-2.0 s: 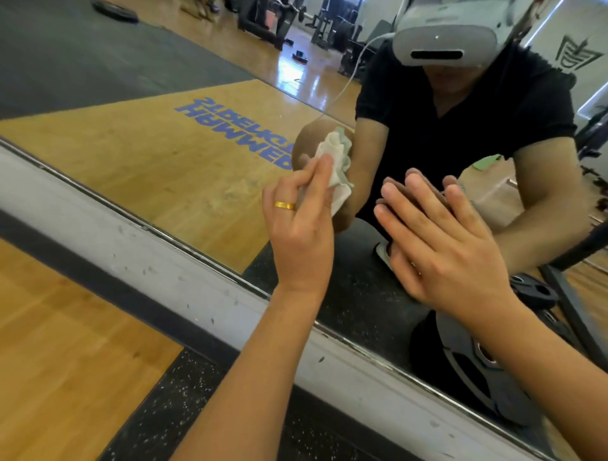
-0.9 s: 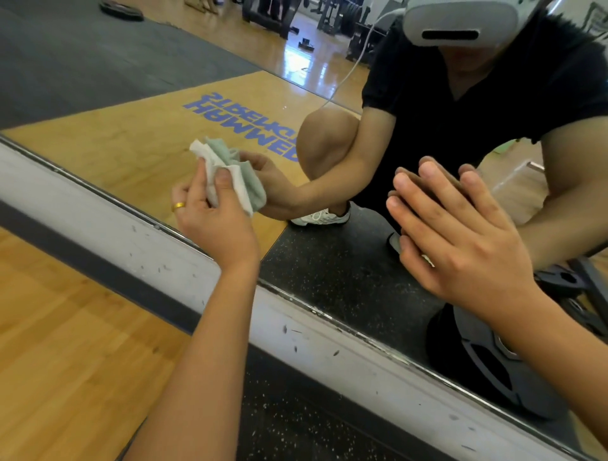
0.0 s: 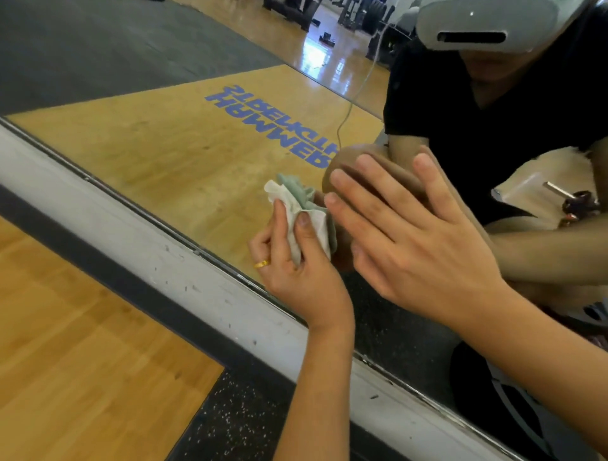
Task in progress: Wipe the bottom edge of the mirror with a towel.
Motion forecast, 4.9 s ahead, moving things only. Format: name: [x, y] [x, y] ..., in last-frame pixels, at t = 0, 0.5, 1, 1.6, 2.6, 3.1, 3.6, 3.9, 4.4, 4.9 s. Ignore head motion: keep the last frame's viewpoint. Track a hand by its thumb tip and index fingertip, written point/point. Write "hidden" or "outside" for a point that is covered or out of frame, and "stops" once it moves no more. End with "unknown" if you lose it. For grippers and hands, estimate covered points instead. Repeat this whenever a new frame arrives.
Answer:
crumpled white towel: [300, 219] [299, 218] [274, 145] [283, 175] [221, 187] [222, 188] [209, 152] [193, 166] [161, 131] [189, 133]
left hand: [300, 215]/[273, 200] [300, 218]/[273, 202] [274, 147]/[254, 123] [282, 170]/[267, 152] [218, 183]/[206, 175] [215, 186]/[202, 174] [212, 151]/[193, 137] [203, 166]/[178, 149] [165, 130]/[148, 113] [186, 140]/[168, 120]
right hand: [365, 228]/[344, 178] [367, 229]/[347, 179] [362, 235]/[346, 178] [360, 235]/[343, 180] [360, 230]/[346, 179] [291, 195]/[266, 147] [277, 183]/[249, 128] [274, 181]/[254, 129] [280, 178]/[261, 128] [281, 164]/[255, 104]

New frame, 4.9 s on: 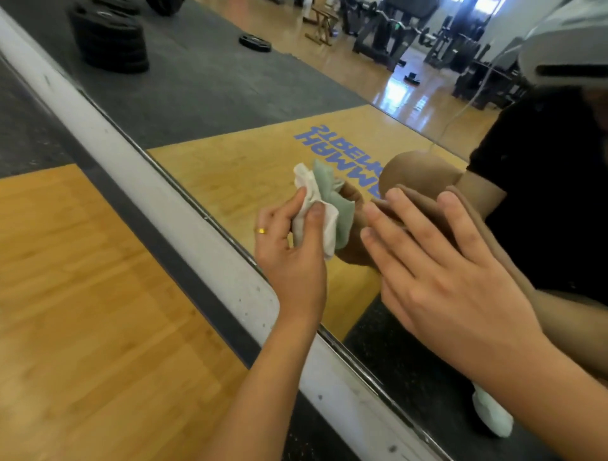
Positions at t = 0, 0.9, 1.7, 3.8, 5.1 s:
crumpled white towel: [314, 207] [288, 224] [272, 158] [252, 166] [219, 149]
left hand: [309, 211]/[300, 196] [288, 220]/[276, 209] [271, 154]/[260, 144] [258, 164]/[243, 152] [212, 144]/[200, 128]
right hand: [413, 259]/[398, 202] [390, 269]/[375, 215] [332, 233]/[319, 192] [343, 240]/[331, 201] [284, 175]/[269, 132]

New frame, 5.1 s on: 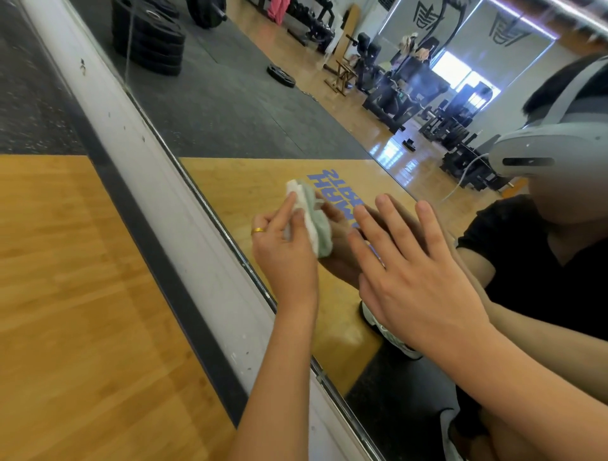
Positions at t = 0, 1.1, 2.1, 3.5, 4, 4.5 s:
crumpled white towel: [302, 217] [284, 232] [289, 192] [272, 163] stops
left hand: [296, 210]/[290, 192] [274, 224]/[265, 209] [289, 183]/[288, 179] [273, 151]/[271, 152] [279, 150]/[279, 148] [279, 154]/[276, 150]
right hand: [372, 264]/[367, 220] [371, 263]/[368, 220] [371, 262]/[368, 221] [320, 239]/[317, 197] stops

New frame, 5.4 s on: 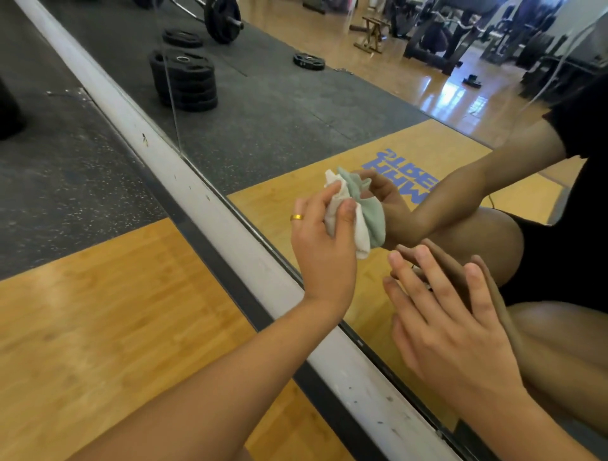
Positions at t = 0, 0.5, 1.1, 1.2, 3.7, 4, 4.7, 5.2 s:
crumpled white towel: [346, 212] [337, 208] [325, 214] [325, 214] [237, 161] [237, 160] [221, 158] [218, 157]
left hand: [345, 202]/[340, 187] [333, 197]/[333, 189] [319, 202]/[319, 196] [320, 201]/[319, 195] [225, 151]/[226, 148] [228, 150]/[227, 145] [210, 147]/[211, 142] [209, 146]/[210, 141]
right hand: [409, 302]/[405, 265] [410, 309]/[402, 270] [413, 310]/[398, 269] [398, 307]/[381, 268] [273, 266]/[266, 211] [245, 153]/[238, 144] [232, 154]/[225, 149] [245, 173]/[230, 130]

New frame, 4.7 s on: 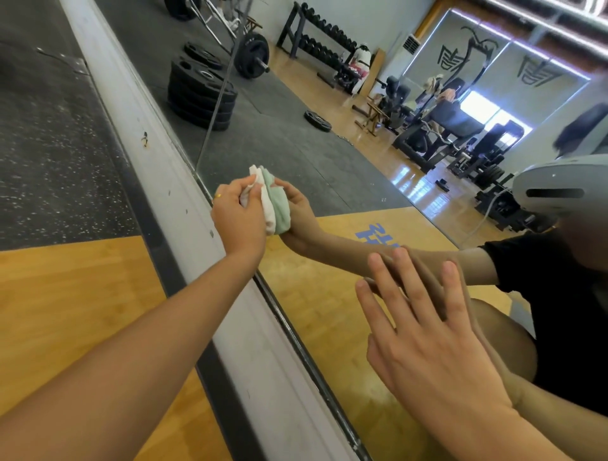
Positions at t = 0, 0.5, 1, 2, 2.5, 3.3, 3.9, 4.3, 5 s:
crumpled white towel: [261, 200] [260, 199] [245, 140] [222, 162] [212, 172] [234, 211] [258, 242] [267, 254] [294, 302]
left hand: [255, 184]/[255, 179] [255, 184]/[257, 177] [234, 124]/[236, 123] [211, 149]/[214, 146] [205, 164]/[206, 156] [233, 204]/[230, 192] [251, 232]/[245, 221] [258, 242]/[254, 230] [291, 282]/[292, 286]
right hand: [270, 198]/[263, 190] [301, 234]/[303, 179] [292, 230]/[291, 189] [301, 229]/[307, 176] [223, 186]/[224, 175] [293, 237]/[297, 184] [290, 233]/[299, 180] [294, 232]/[299, 181] [300, 233]/[304, 180]

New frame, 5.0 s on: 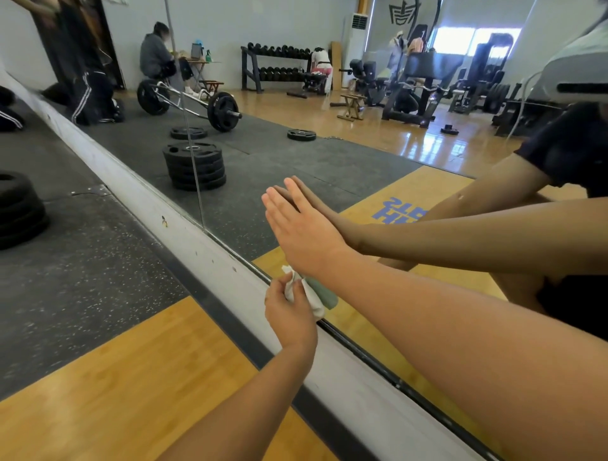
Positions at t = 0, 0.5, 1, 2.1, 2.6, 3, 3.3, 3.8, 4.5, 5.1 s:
crumpled white towel: [303, 292] [306, 291] [310, 295] [307, 298] [310, 290] [311, 299] [331, 294] [355, 283] [367, 314] [372, 347]
left hand: [294, 277]/[297, 280] [299, 285]/[294, 276] [307, 287]/[303, 277] [305, 291]/[303, 283] [308, 281]/[301, 266] [308, 291]/[303, 275] [328, 289]/[320, 269] [354, 280]/[344, 260] [365, 314]/[360, 293] [371, 342]/[368, 329]
right hand: [278, 238]/[264, 199] [375, 280]/[361, 232] [374, 283]/[353, 238] [372, 287]/[354, 238] [376, 291]/[353, 241] [376, 294]/[354, 244] [433, 338]/[410, 306] [457, 362]/[436, 305] [457, 361]/[434, 306] [456, 367]/[433, 310]

